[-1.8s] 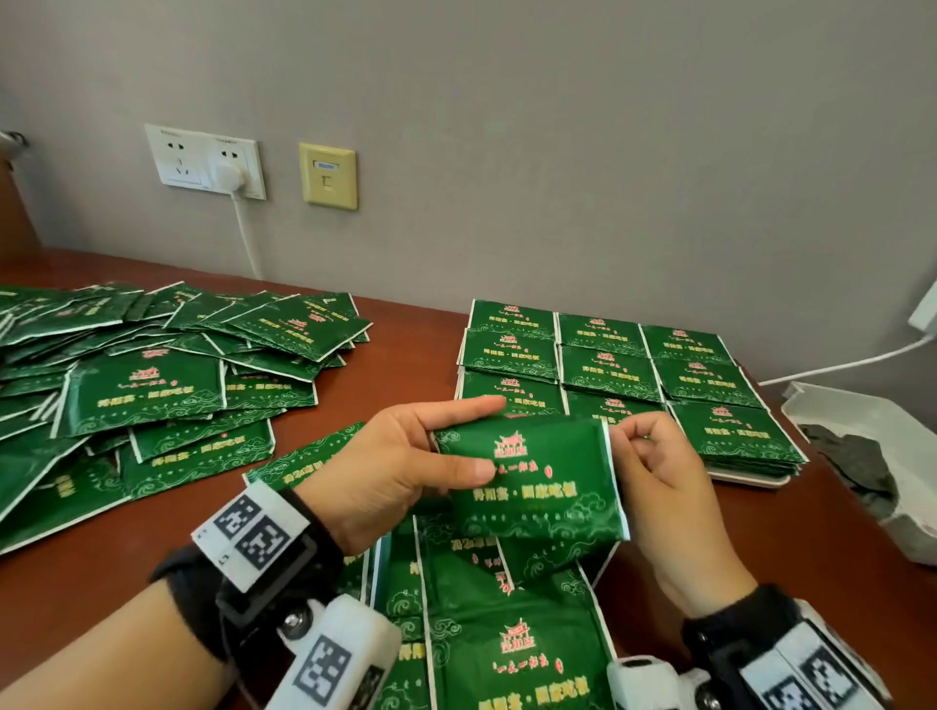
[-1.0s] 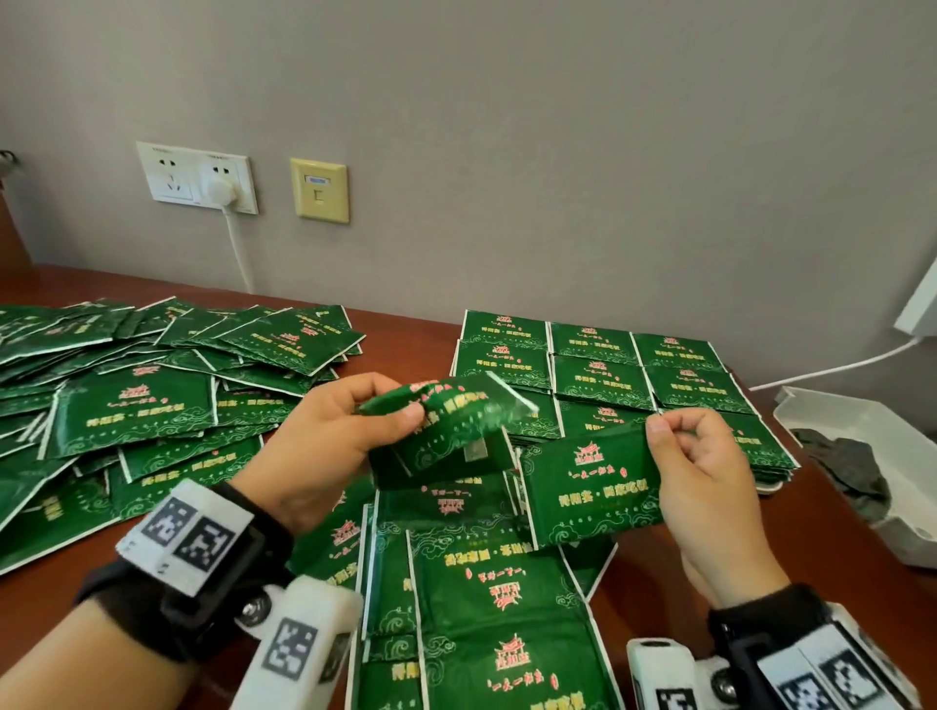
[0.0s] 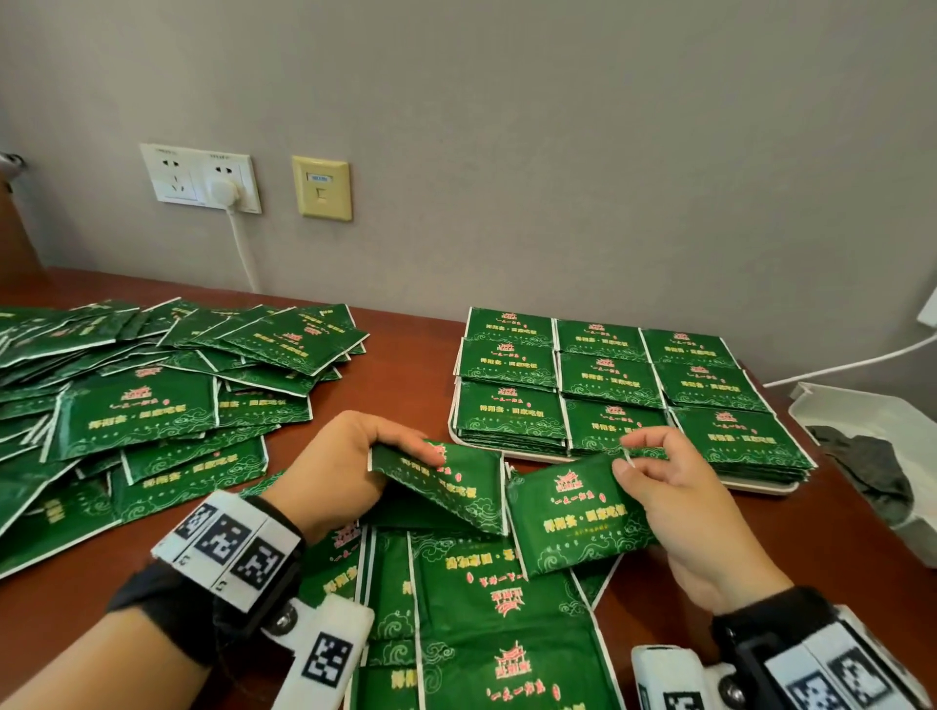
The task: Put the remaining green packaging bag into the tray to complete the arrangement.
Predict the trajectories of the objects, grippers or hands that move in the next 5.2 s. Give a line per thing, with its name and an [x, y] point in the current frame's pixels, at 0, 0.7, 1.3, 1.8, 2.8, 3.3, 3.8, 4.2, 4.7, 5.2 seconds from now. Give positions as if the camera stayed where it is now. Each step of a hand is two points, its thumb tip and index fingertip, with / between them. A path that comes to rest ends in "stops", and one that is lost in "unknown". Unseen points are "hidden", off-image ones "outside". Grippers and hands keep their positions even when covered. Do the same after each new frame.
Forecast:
green packaging bag: [580, 512] [631, 424] [604, 424] [599, 427] [597, 428] [597, 423] [622, 422] stops
green packaging bag: [442, 486] [463, 476] [513, 388] [513, 402] [519, 411] [519, 409] [511, 408] stops
green packaging bag: [509, 632] [509, 632] [509, 632] [509, 632] [509, 632] [509, 632] [509, 632] [512, 624] [548, 564] [618, 473]
green packaging bag: [463, 504] [463, 504] [463, 504] [463, 504] [463, 504] [463, 504] [463, 504] [455, 495] [432, 515] [387, 476]
left hand: [413, 472]/[440, 467] [398, 470]/[437, 476] [492, 359]/[495, 382] [462, 392]/[493, 401] [502, 441]/[488, 394] [504, 432]/[485, 397] [515, 419]/[487, 387] [445, 516]/[447, 453] [439, 469]/[421, 460] [370, 468]/[417, 395]
right hand: [615, 461]/[616, 447] [653, 423]/[662, 402] [580, 459]/[590, 415] [602, 461]/[591, 418] [597, 460]/[591, 420] [581, 445]/[584, 409] [575, 439]/[584, 410] [517, 582]/[509, 502] [609, 464]/[605, 487] [651, 462]/[663, 474]

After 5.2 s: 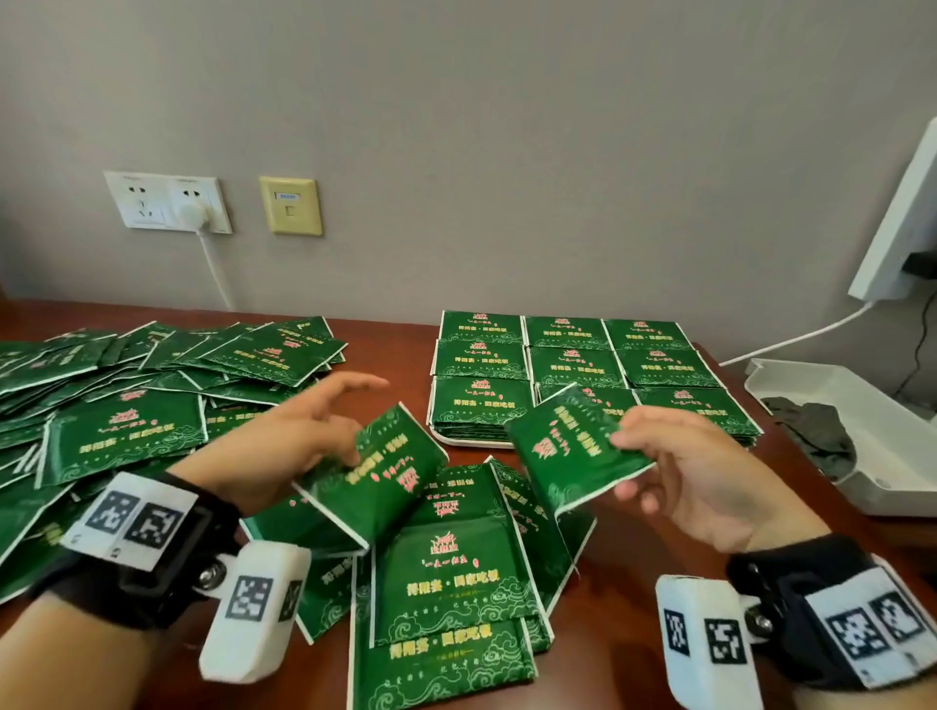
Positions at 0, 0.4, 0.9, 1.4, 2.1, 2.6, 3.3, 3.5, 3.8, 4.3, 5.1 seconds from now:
green packaging bag: [577, 447] [533, 521] [531, 527] [535, 513] [585, 314] [573, 329] [567, 333] [557, 325] [555, 327] stops
green packaging bag: [375, 476] [386, 530] [391, 538] [375, 524] [475, 311] [482, 317] [486, 327] stops
left hand: [357, 466]/[396, 395] [398, 507]/[409, 456] [402, 533]/[459, 464] [413, 491]/[404, 472] [449, 299]/[457, 286] [470, 309]/[460, 297] [479, 330]/[462, 304] [482, 338]/[476, 331] [484, 358]/[492, 349] [464, 361]/[493, 342] [460, 340]/[468, 318]
right hand: [609, 438]/[619, 446] [552, 530]/[582, 498] [510, 546]/[504, 450] [539, 493]/[549, 470] [619, 316]/[625, 323] [605, 325]/[611, 331] [585, 326]/[598, 309] [553, 344]/[552, 316] [556, 342]/[543, 320] stops

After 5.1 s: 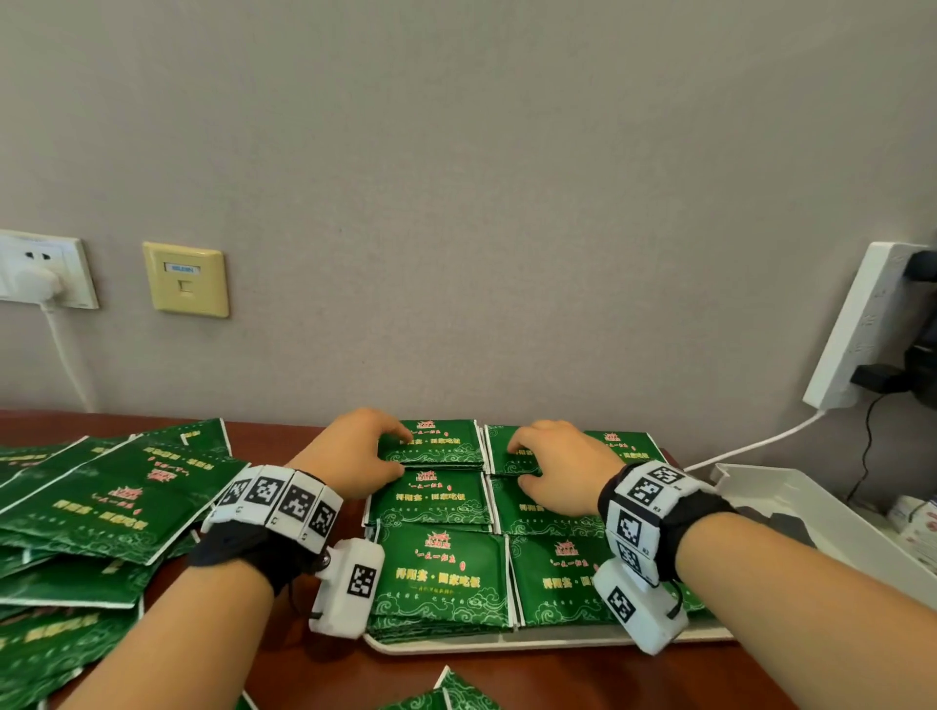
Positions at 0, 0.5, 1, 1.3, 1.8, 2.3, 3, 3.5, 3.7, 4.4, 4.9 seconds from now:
green packaging bag: [515, 448] [513, 449] [535, 448] stops
green packaging bag: outside outside outside outside outside outside outside outside [368, 652] [423, 489] [428, 495]
green packaging bag: outside outside outside outside outside outside outside outside outside [567, 490] [540, 501]
left hand: [403, 466]/[414, 433] [410, 460]/[416, 430] [407, 704]/[361, 670] outside [337, 701]/outside outside outside/[423, 705] outside [323, 603]/[330, 571] [408, 483]/[407, 462] [408, 483]/[402, 471]
right hand: [520, 474]/[506, 444] [520, 476]/[506, 444] outside/[520, 687] outside outside outside outside outside outside [605, 502]/[613, 466] [570, 500]/[580, 484]

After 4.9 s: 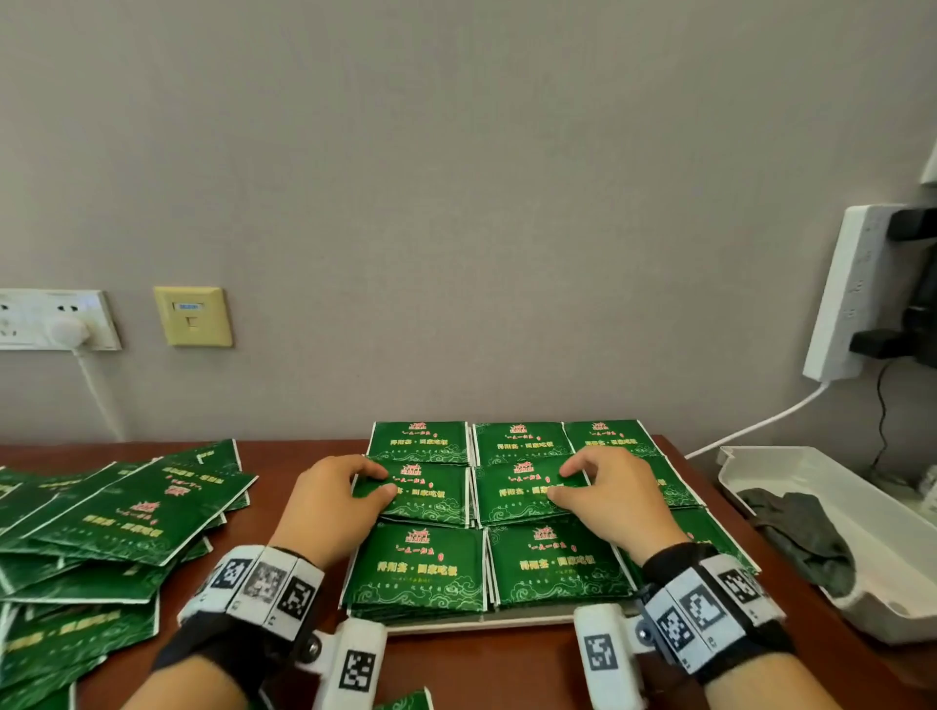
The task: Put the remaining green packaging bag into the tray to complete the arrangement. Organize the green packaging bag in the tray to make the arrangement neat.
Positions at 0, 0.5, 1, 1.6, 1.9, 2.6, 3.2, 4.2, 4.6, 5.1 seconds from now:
left hand: [393, 481]/[388, 471] [418, 514]/[383, 462] [423, 514]/[402, 483] [427, 517]/[398, 488] [366, 512]/[372, 513] [344, 509]/[344, 508] outside [208, 638]/[198, 682] outside/[257, 661] outside/[391, 686]
right hand: [549, 486]/[560, 471] [514, 526]/[518, 490] [535, 517]/[533, 494] [512, 517]/[510, 486] [447, 633]/[453, 561] [407, 656]/[419, 588] outside outside outside/[437, 704] outside

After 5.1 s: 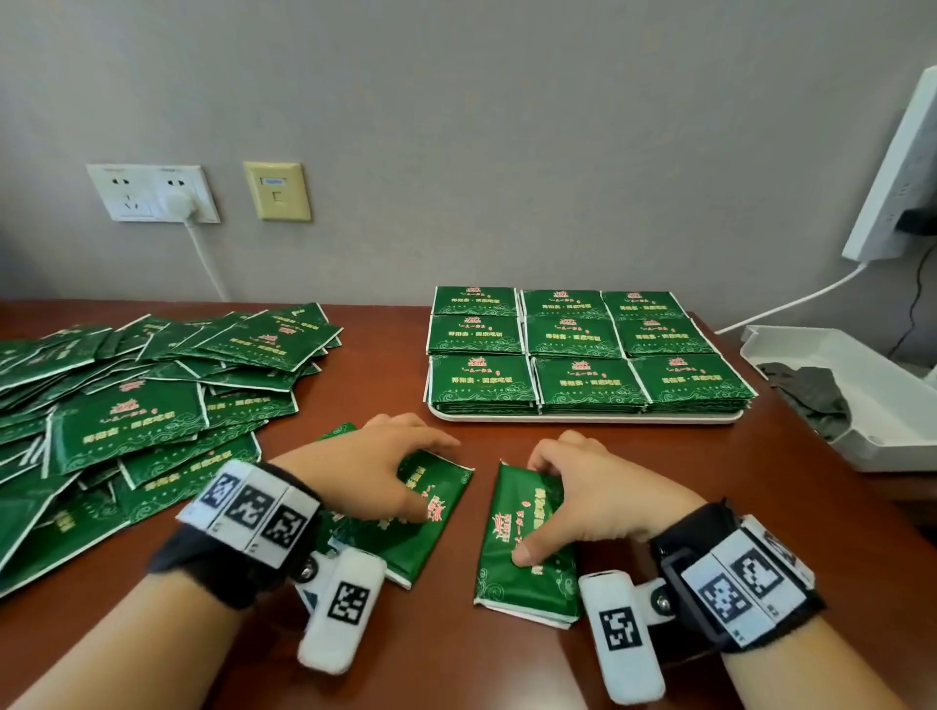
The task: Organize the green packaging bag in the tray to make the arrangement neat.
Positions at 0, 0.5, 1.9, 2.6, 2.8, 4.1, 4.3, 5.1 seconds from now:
green packaging bag: [403, 515] [442, 445] [570, 303] [563, 299] stops
green packaging bag: [529, 542] [538, 444] [649, 306] stops
bunch of green packaging bags: [132, 457] [132, 457] [132, 457] [132, 457] [132, 457] [132, 457] [115, 496] [165, 531]
left hand: [434, 510]/[467, 438] [428, 404]/[421, 398] [568, 292]/[551, 273] [573, 294]/[562, 279] [539, 329]/[529, 331] [33, 544]/outside [29, 582]/[11, 465] [156, 668]/[150, 532]
right hand: [512, 563]/[525, 485] [544, 390]/[543, 389] [671, 303]/[687, 291] [657, 274]/[664, 264] [578, 306]/[582, 298] [118, 535]/[125, 461] [83, 531]/[85, 432] [219, 567]/[192, 501]

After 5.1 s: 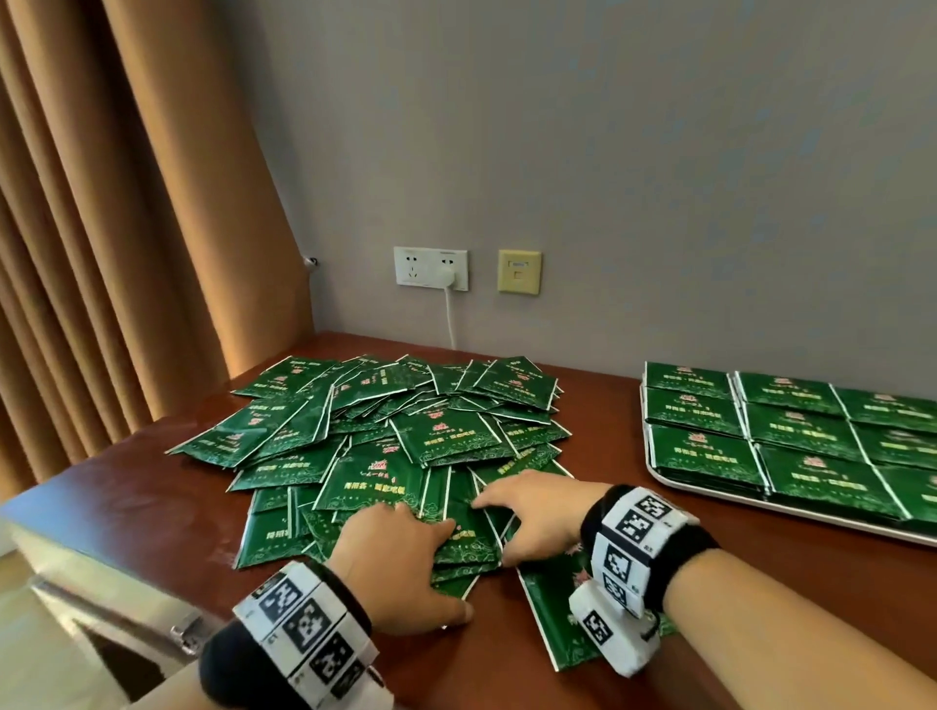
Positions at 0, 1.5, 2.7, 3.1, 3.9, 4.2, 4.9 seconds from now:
green packaging bag: [568, 600] [724, 648] [797, 527] [782, 515] [767, 532] [761, 522] [798, 456]
green packaging bag: hidden [543, 467] [567, 460] [548, 473] [582, 471] [621, 455] [627, 438]
bunch of green packaging bags: [432, 520] [540, 599] [600, 610] stops
left hand: [479, 612]/[456, 515] [519, 699]/[576, 549] [608, 454]/[605, 424] [596, 471]/[550, 436] [589, 394]/[599, 405] [571, 460]/[599, 408] [616, 397]/[613, 391]
right hand: [502, 555]/[474, 500] [737, 683]/[673, 537] [820, 495]/[814, 456] [817, 481]/[810, 450] [764, 547]/[775, 501] [779, 535]/[778, 500] [830, 461]/[834, 447]

